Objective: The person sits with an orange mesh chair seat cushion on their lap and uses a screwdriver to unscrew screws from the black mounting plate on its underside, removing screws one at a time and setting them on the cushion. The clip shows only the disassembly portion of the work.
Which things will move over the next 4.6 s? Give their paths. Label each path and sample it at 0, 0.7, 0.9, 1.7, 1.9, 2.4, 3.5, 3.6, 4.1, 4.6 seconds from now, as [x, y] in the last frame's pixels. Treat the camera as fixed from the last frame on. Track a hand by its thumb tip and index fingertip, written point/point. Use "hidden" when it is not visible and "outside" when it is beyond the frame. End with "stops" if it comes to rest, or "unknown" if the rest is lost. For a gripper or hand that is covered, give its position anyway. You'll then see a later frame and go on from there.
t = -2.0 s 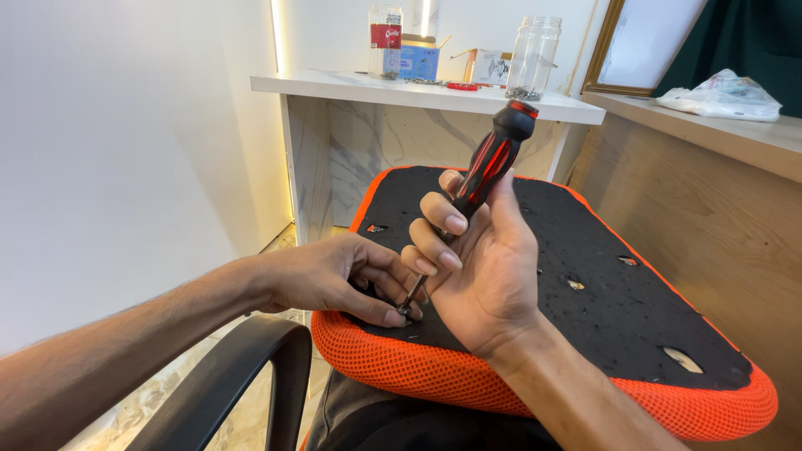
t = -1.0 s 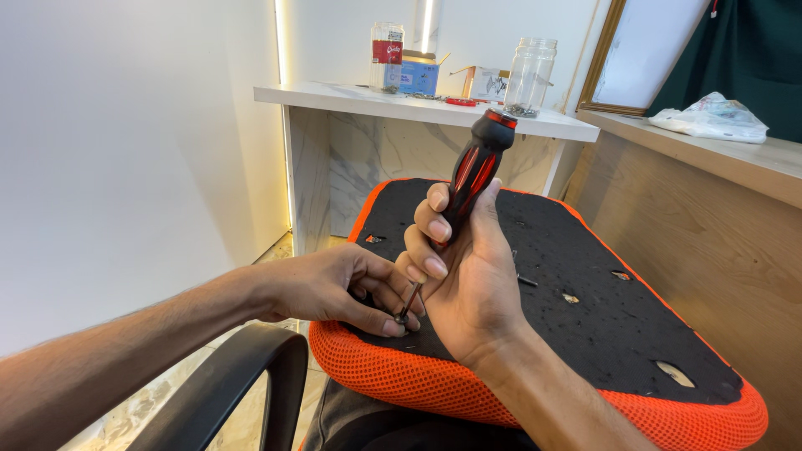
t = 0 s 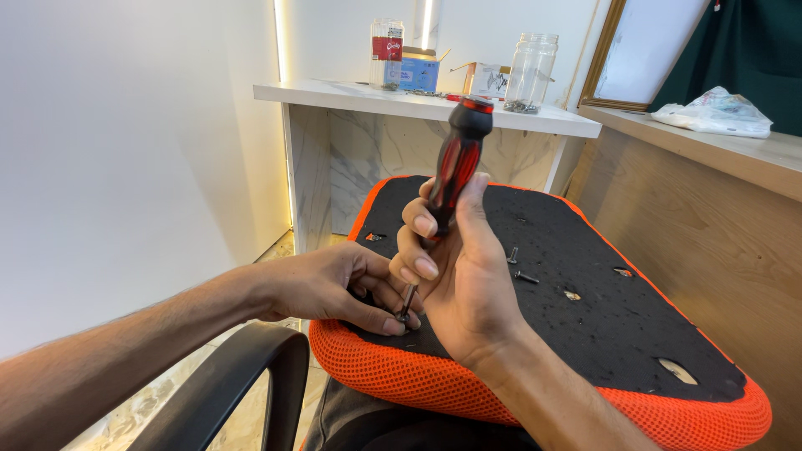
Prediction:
red and black screwdriver: [442, 203] [448, 204] [450, 205] [446, 226] [464, 228] [517, 227] [553, 264] [553, 263] [554, 259] [575, 262]
short black screw: [401, 319] [399, 318] [398, 318] [407, 331] [415, 334] [436, 316] [495, 277] [496, 279] [487, 288] [487, 288]
left hand: [393, 332]/[415, 313] [393, 331]/[418, 309] [391, 331]/[418, 309] [395, 332]/[412, 317] [402, 345]/[417, 324] [427, 322]/[433, 316] [492, 286]/[491, 254] [493, 288]/[492, 255] [474, 247]/[447, 207] [499, 240]/[480, 213]
right hand: [489, 175]/[425, 195] [498, 169]/[429, 194] [506, 173]/[442, 202] [492, 186]/[426, 210] [505, 188]/[449, 201] [561, 194]/[511, 195] [555, 216]/[526, 242] [557, 216]/[526, 242] [568, 212]/[531, 235] [599, 217]/[564, 233]

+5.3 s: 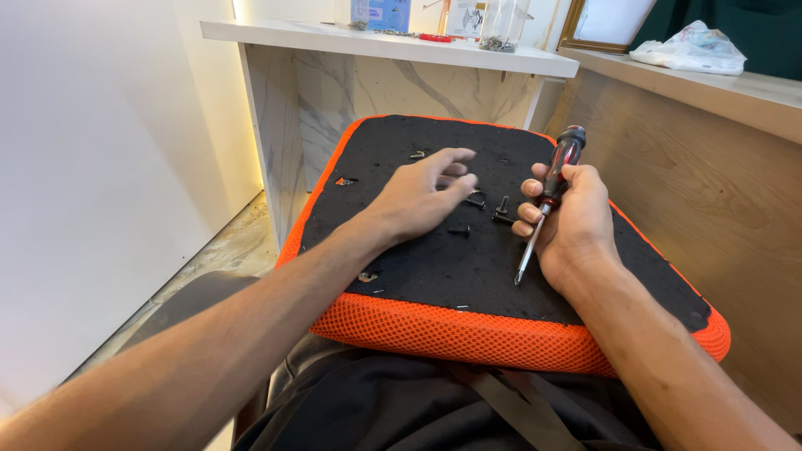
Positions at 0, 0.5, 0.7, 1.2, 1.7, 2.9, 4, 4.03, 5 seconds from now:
red and black screwdriver: [549, 200] [553, 188] [538, 190] [477, 112] [456, 126] [460, 129] stops
left hand: [473, 181]/[470, 152] [380, 239]/[399, 227] [383, 240]/[406, 229] [395, 237]/[414, 217] [400, 235]/[415, 218] stops
right hand: [567, 166]/[539, 170] [585, 147]/[545, 157] [564, 142]/[524, 155] [482, 93]/[484, 82] [451, 113]/[449, 106] [503, 94]/[451, 111] [497, 98]/[454, 121] stops

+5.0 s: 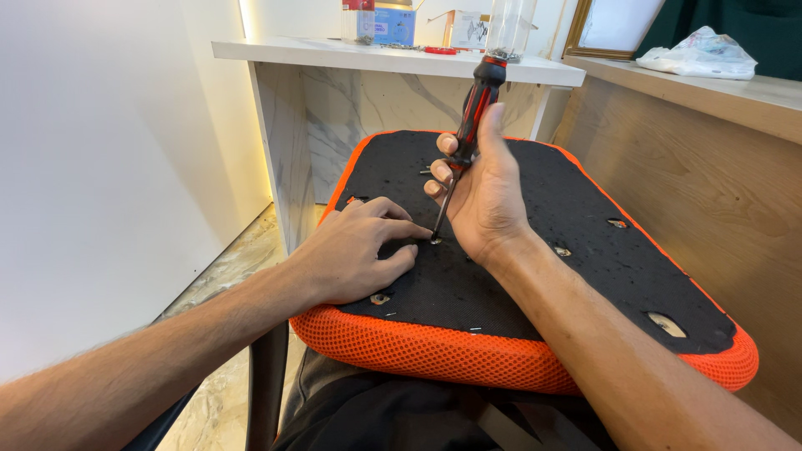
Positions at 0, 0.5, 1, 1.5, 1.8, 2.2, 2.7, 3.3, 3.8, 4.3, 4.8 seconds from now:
right hand: [506, 112]/[462, 132] [506, 111]/[456, 133] [518, 110]/[461, 128] [501, 114]/[450, 127] [492, 115]/[446, 127] [492, 114]/[443, 132] [497, 120]/[456, 130] [502, 113]/[461, 137] [491, 112]/[455, 132] [509, 110]/[460, 129] [520, 112]/[475, 135]

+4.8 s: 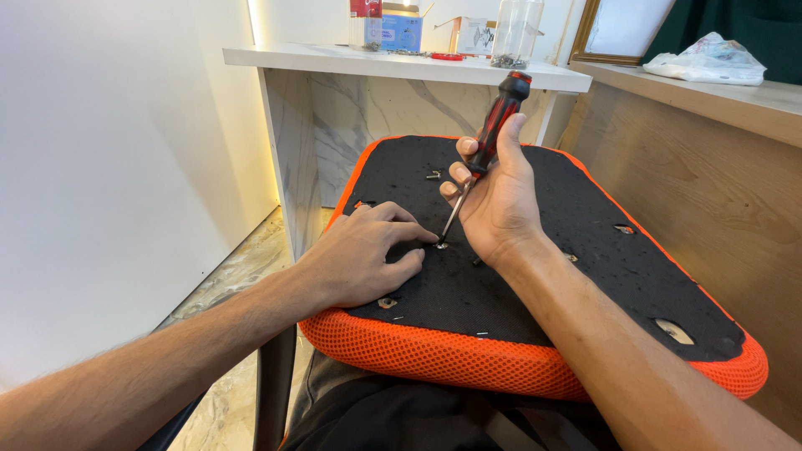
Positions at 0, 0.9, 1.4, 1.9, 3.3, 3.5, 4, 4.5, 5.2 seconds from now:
red and black screwdriver: [482, 154] [490, 156] [491, 159] [488, 157] [488, 161] [495, 165] [491, 165] [497, 167] [501, 166]
right hand: [527, 118]/[482, 140] [533, 120]/[482, 132] [555, 126]/[492, 145] [540, 117]/[488, 139] [536, 118]/[484, 135] [551, 114]/[499, 135] [538, 126]/[502, 114] [542, 133]/[510, 118] [553, 133]/[511, 119]

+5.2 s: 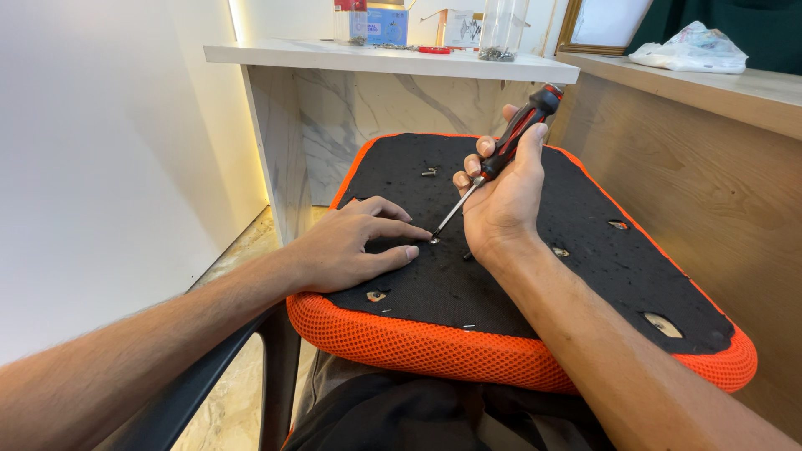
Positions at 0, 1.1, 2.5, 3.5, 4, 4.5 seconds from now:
red and black screwdriver: [496, 159] [480, 153] [458, 147] [472, 150] [474, 149] [480, 151]
left hand: [411, 258]/[425, 244] [413, 256]/[422, 241] [412, 257]/[419, 238] [421, 270]/[411, 217] [424, 270]/[407, 223] [436, 255]/[416, 219]
right hand: [547, 125]/[506, 111] [527, 113]/[483, 101] [488, 116]/[446, 130] [525, 113]/[472, 133] [520, 108]/[471, 134] [533, 112]/[475, 130]

